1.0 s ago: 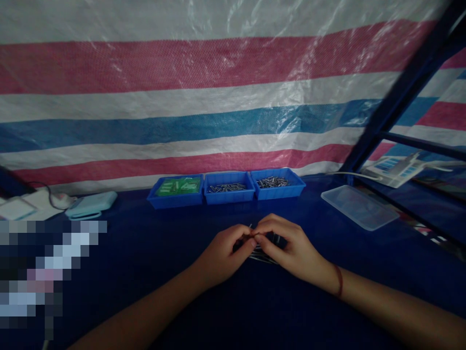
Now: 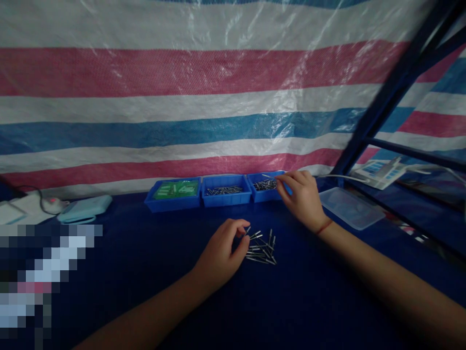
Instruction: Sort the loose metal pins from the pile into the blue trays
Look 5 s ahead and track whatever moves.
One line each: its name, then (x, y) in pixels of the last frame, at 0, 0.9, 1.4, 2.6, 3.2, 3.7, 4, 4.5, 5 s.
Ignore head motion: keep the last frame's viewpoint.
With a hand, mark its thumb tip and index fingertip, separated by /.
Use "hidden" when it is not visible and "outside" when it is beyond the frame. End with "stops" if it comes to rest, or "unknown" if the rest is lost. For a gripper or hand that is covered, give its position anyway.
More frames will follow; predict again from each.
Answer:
thin metal pin: hidden hidden hidden (250, 231) (250, 233) (250, 233) (244, 233) (256, 198) (281, 184)
left hand: (246, 238)/(250, 227) (252, 248)/(253, 249) (255, 262)/(254, 262) (250, 237)/(251, 241) (251, 238)/(253, 239) (250, 237)/(252, 240) (247, 236)/(248, 238) (246, 237)/(245, 232) (254, 264)/(255, 259)
right hand: (277, 186)/(272, 183) (261, 222)/(254, 220) (262, 222)/(255, 221) (254, 233)/(251, 236) (254, 235)/(250, 235) (254, 235)/(250, 236) (253, 234)/(250, 236) (267, 202)/(262, 207) (286, 188)/(284, 182)

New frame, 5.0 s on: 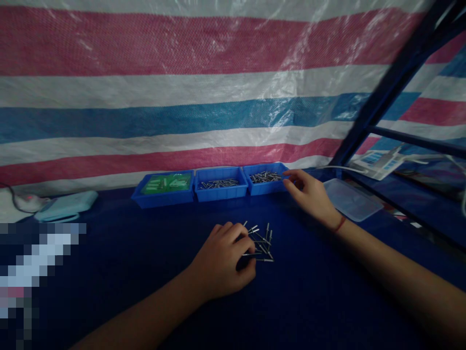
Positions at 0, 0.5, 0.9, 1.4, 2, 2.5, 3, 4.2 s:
left hand: (251, 260)/(252, 256) (249, 248)/(252, 252) (242, 231)/(243, 235) (249, 238)/(248, 240) (250, 236)/(253, 239) (250, 236)/(250, 239) (244, 232)/(244, 232) (252, 254)/(255, 254)
right hand: (284, 181)/(283, 175) (270, 200)/(265, 200) (254, 234)/(248, 228) (253, 233)/(250, 233) (254, 234)/(250, 231) (253, 236)/(250, 233) (256, 228)/(251, 227) (277, 192)/(272, 189)

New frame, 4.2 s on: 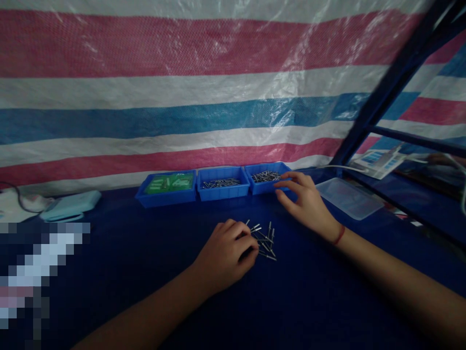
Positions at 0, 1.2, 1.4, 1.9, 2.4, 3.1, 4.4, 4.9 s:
left hand: (255, 252)/(258, 252) (253, 245)/(253, 248) (252, 239)/(253, 242) (246, 230)/(249, 232) (251, 235)/(252, 236) (247, 230)/(246, 231) stops
right hand: (278, 191)/(274, 188) (266, 216)/(260, 216) (265, 219)/(258, 219) (257, 228)/(253, 225) (257, 230)/(253, 228) (258, 228)/(253, 227) (259, 236)/(252, 231) (254, 238)/(248, 240)

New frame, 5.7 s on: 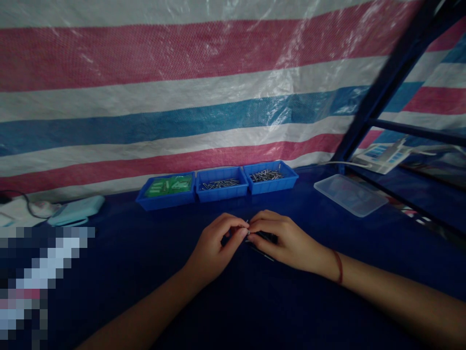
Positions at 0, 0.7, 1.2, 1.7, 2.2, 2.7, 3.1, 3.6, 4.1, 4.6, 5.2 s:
thin metal pin: hidden hidden hidden hidden hidden (247, 222) (246, 224) (243, 226) (241, 231) hidden hidden
left hand: (244, 231)/(248, 231) (241, 228)/(247, 226) (239, 225)/(244, 225) (243, 229)/(249, 228) (249, 238)/(252, 238) (243, 228)/(247, 228) (247, 231)/(249, 229) (243, 230)/(245, 228) (244, 230)/(242, 232) (253, 245)/(259, 245) (247, 235)/(252, 236)
right hand: (250, 238)/(245, 240) (252, 233)/(249, 233) (255, 225)/(253, 226) (279, 174)/(279, 174) (269, 198)/(265, 198) (250, 224)/(245, 222) (251, 225)/(248, 225) (252, 226)/(248, 227) (248, 234)/(245, 238) (285, 175)/(285, 168) (260, 240)/(254, 243)

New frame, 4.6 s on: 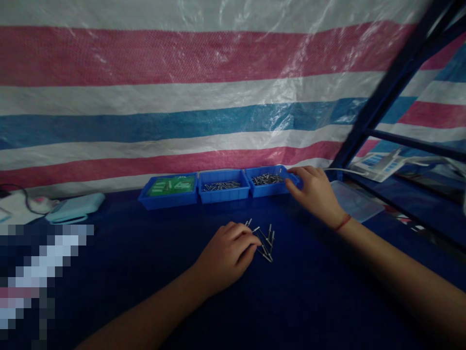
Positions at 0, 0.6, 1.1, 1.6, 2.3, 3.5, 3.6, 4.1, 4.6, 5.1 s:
thin metal pin: hidden (256, 237) (252, 235) (252, 232) (257, 227) hidden hidden hidden hidden hidden
left hand: (255, 246)/(261, 247) (249, 236)/(254, 238) (246, 233)/(248, 231) (248, 234)/(251, 232) (246, 232)/(251, 230) (241, 233)/(246, 232) (239, 231)/(246, 228) (240, 228)/(246, 222) (243, 226)/(245, 226) (243, 227)/(245, 228)
right hand: (286, 179)/(286, 172) (262, 241)/(256, 244) (255, 241)/(250, 247) (256, 239)/(248, 240) (261, 229)/(257, 229) (276, 196)/(273, 189) (269, 205)/(264, 199) (251, 232)/(247, 234) (251, 233)/(247, 241) (251, 233)/(248, 242)

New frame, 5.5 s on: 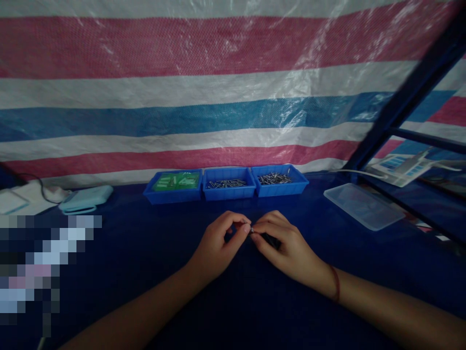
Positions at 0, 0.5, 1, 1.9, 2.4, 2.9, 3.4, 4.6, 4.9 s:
thin metal pin: hidden hidden hidden (259, 237) (258, 237) (257, 231) (255, 230) (258, 225) (262, 226)
left hand: (246, 227)/(250, 227) (244, 225)/(249, 224) (244, 223)/(248, 216) (251, 235)/(252, 237) (249, 237)/(250, 237) (249, 230)/(250, 222) (249, 229)/(252, 229) stops
right hand: (254, 236)/(249, 239) (263, 227)/(257, 225) (269, 223)/(265, 226) (263, 233)/(261, 232) (261, 241)/(261, 241) (257, 234)/(259, 237) (257, 234)/(254, 237) (263, 227)/(260, 226) (267, 229)/(264, 231)

